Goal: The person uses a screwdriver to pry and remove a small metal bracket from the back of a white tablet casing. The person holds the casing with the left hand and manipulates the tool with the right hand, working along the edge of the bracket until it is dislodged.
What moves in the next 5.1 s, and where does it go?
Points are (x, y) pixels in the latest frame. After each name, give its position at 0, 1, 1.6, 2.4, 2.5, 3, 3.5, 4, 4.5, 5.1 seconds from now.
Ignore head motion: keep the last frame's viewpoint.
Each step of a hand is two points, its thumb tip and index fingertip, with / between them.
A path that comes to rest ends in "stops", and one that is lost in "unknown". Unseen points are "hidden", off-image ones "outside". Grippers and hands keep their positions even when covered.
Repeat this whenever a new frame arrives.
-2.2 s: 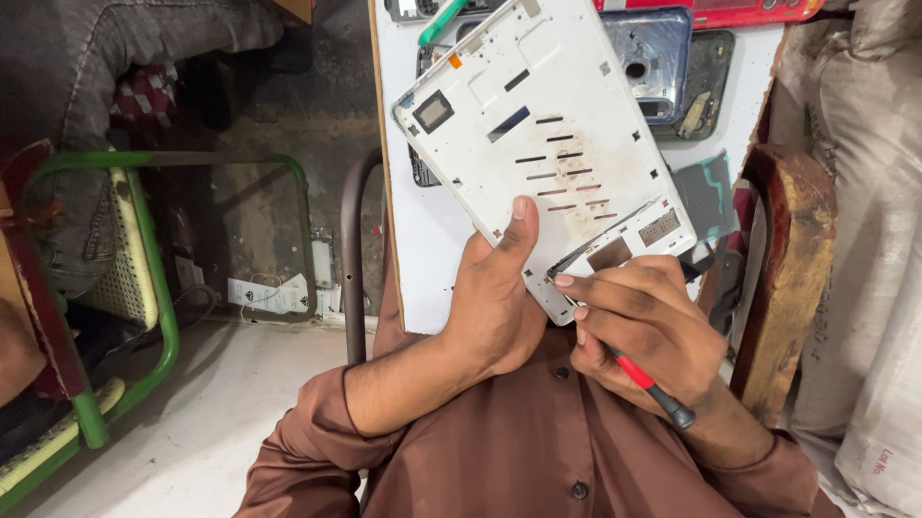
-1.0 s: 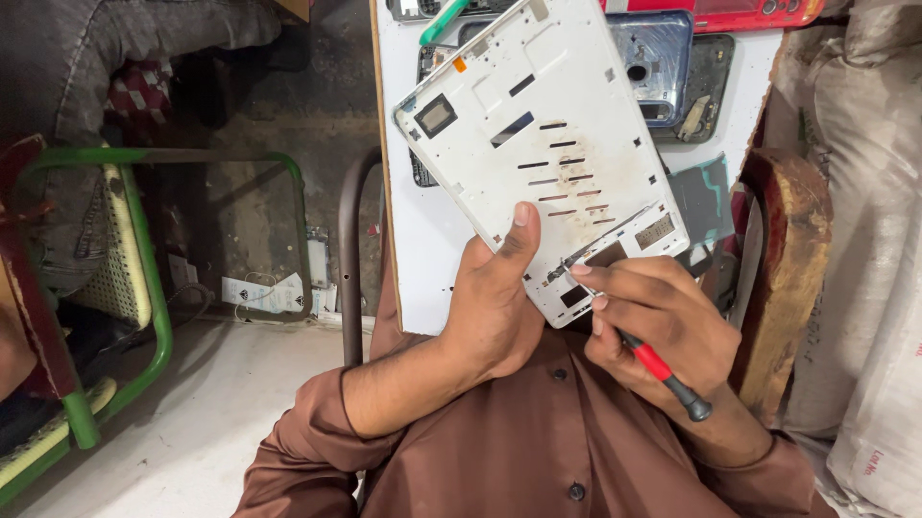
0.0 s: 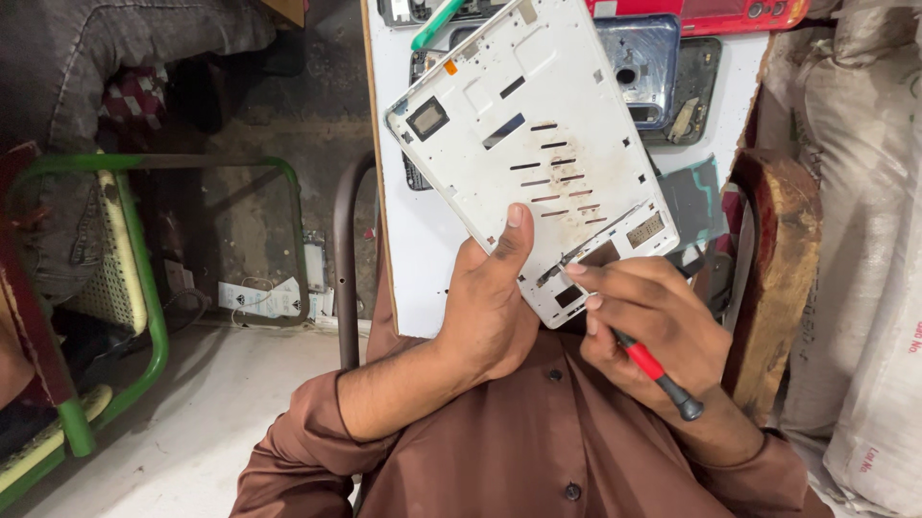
red and black screwdriver: (641, 358) (626, 364) (647, 342) (648, 345) (670, 332) (649, 357) (659, 338) (651, 353) (673, 335) (675, 333)
right hand: (588, 307)/(602, 297) (571, 316)/(584, 307) (591, 296)/(611, 280) (593, 292)/(613, 281) (617, 274)/(633, 267) (594, 302)/(610, 293) (601, 286)/(619, 275) (595, 300)/(613, 290) (615, 280)/(634, 270) (622, 277)/(642, 270)

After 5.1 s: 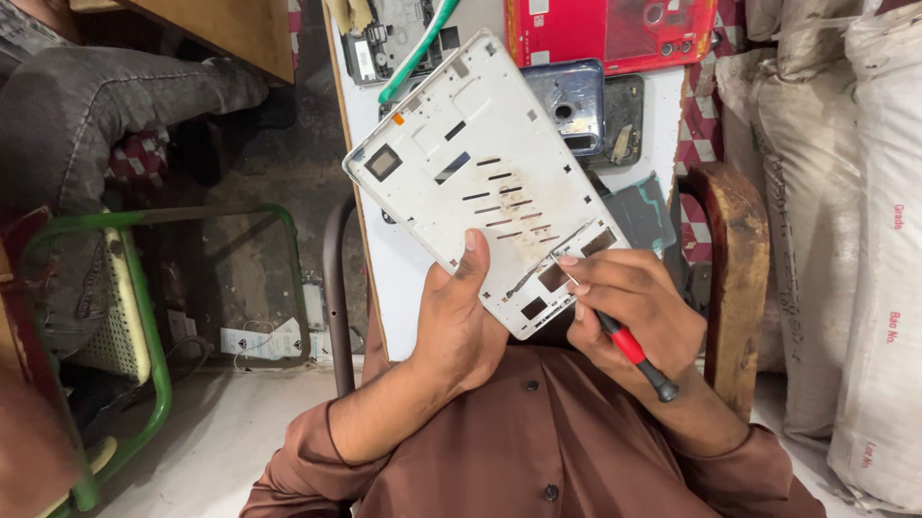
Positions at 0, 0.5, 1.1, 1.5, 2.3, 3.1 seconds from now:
white tablet casing: (487, 184) (481, 186) (485, 188) (516, 206) (395, 251) (422, 214)
red and black screwdriver: (622, 340) (706, 274) (779, 261) (720, 278) (808, 242) (716, 213)
left hand: (468, 234)/(512, 203) (468, 233)/(501, 199) (478, 234)/(505, 200) (503, 242)/(528, 216) (344, 267)/(346, 220) (380, 225)/(387, 211)
right hand: (573, 292)/(585, 283) (668, 248)/(672, 231) (747, 233)/(735, 203) (677, 236)/(676, 234) (820, 171)/(814, 131) (676, 172)/(682, 133)

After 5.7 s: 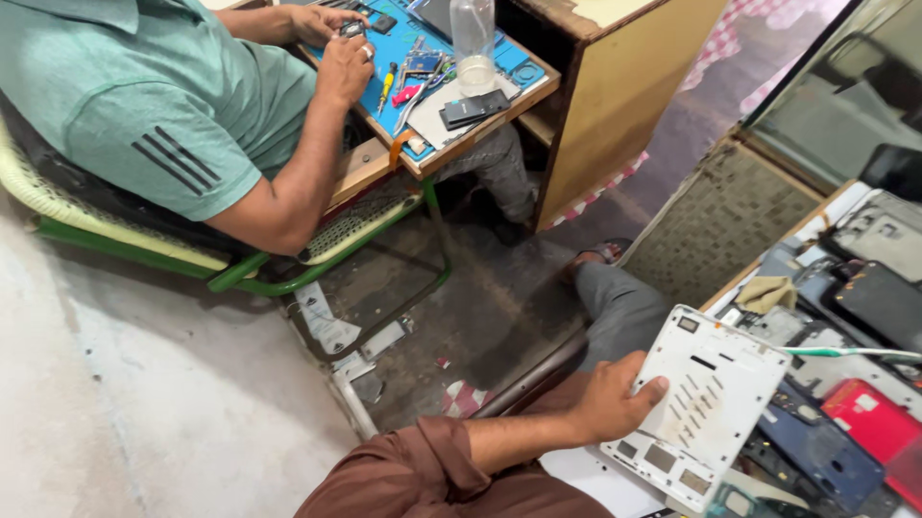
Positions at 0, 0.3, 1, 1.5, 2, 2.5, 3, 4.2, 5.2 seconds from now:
white tablet casing: (697, 406) (697, 420) (676, 394) (687, 399) (645, 385) (742, 468) (745, 463) (728, 462) (720, 463)
left hand: (660, 382)/(651, 376) (664, 385)/(653, 378) (661, 374)/(647, 368) (662, 386)/(654, 371) (631, 358)/(637, 352) (697, 446)/(714, 417) (698, 514)/(714, 510) outside outside/(715, 516)

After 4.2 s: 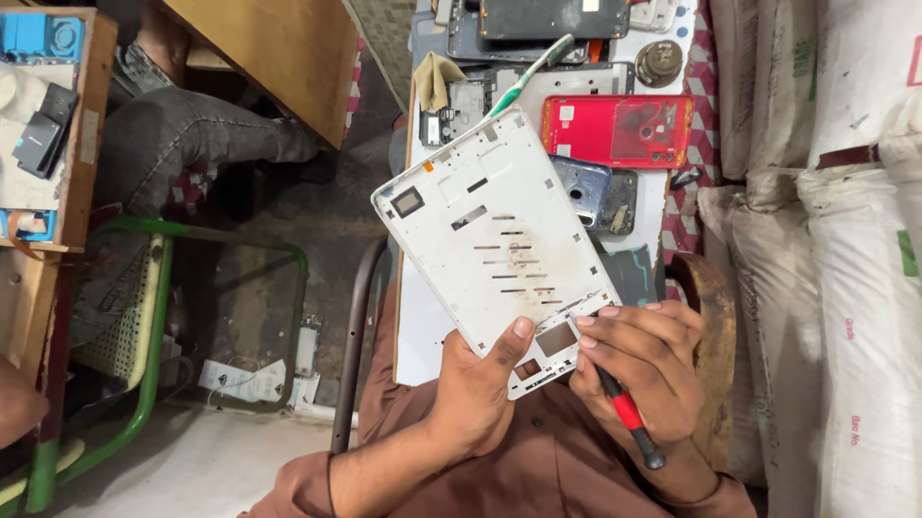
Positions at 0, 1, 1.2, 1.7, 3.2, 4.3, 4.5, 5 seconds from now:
right hand: (578, 343)/(589, 343) (570, 344)/(581, 336) (563, 350)/(577, 344) (562, 344)/(576, 338) (571, 335)/(586, 325) stops

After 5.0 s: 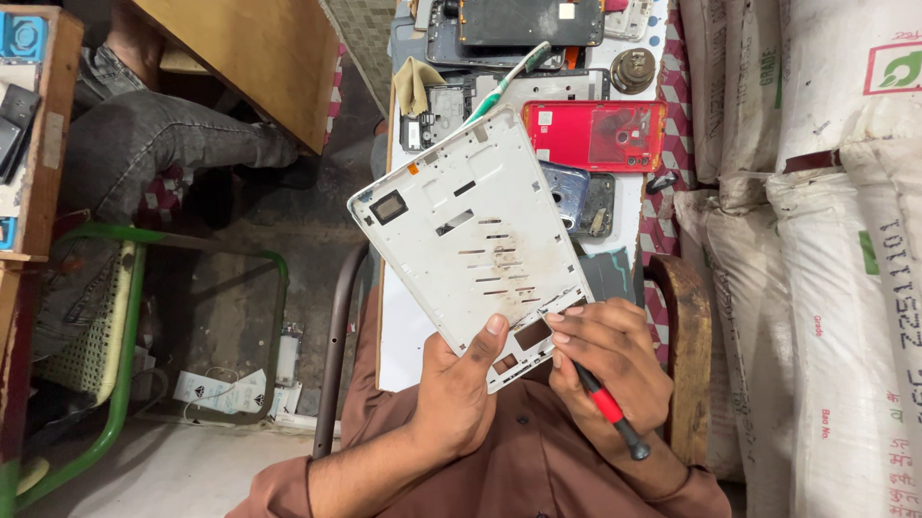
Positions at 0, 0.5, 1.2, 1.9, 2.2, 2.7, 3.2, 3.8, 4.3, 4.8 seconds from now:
red and black screwdriver: (602, 400) (601, 400) (616, 393) (619, 389) (617, 387) (620, 394) (621, 388) (608, 393) (597, 390) (586, 401)
right hand: (551, 343)/(564, 334) (553, 342)/(563, 334) (572, 328)/(583, 321) (573, 327)/(587, 321) (575, 324)/(587, 318) (575, 329)/(588, 328) (573, 331)/(585, 325) (563, 337)/(574, 331) (555, 335)/(566, 327) (551, 346)/(561, 335)

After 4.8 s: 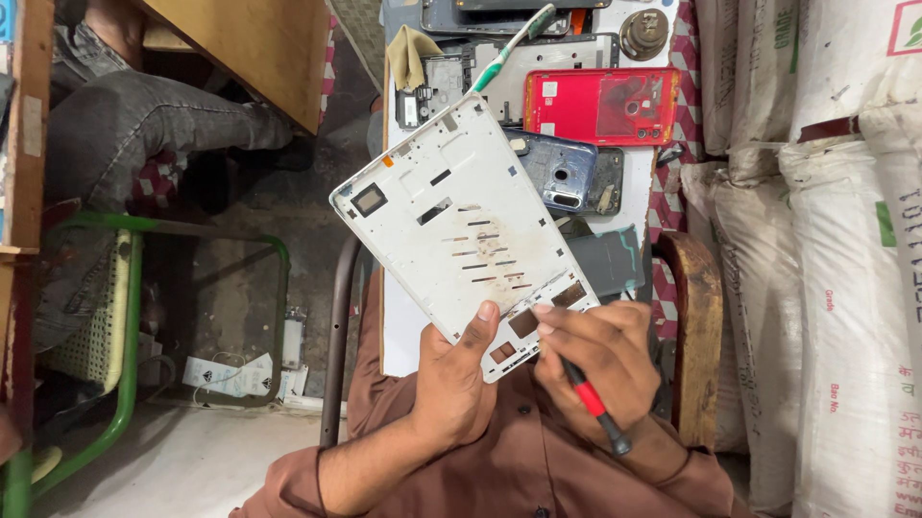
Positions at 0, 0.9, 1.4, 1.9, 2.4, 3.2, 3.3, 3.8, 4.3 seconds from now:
red and black screwdriver: (585, 393) (585, 390) (597, 378) (736, 337) (866, 271) (882, 264) (877, 263) (872, 267) (843, 253)
left hand: (484, 307)/(503, 282) (486, 305)/(502, 283) (486, 308)/(504, 283) (495, 307)/(510, 281) (490, 289)/(486, 265) stops
right hand: (548, 336)/(558, 326) (546, 328)/(555, 321) (552, 322)/(562, 313) (717, 304)/(701, 281) outside/(855, 243) outside/(858, 223) outside/(856, 225) outside/(840, 225) (896, 243)/(808, 217)

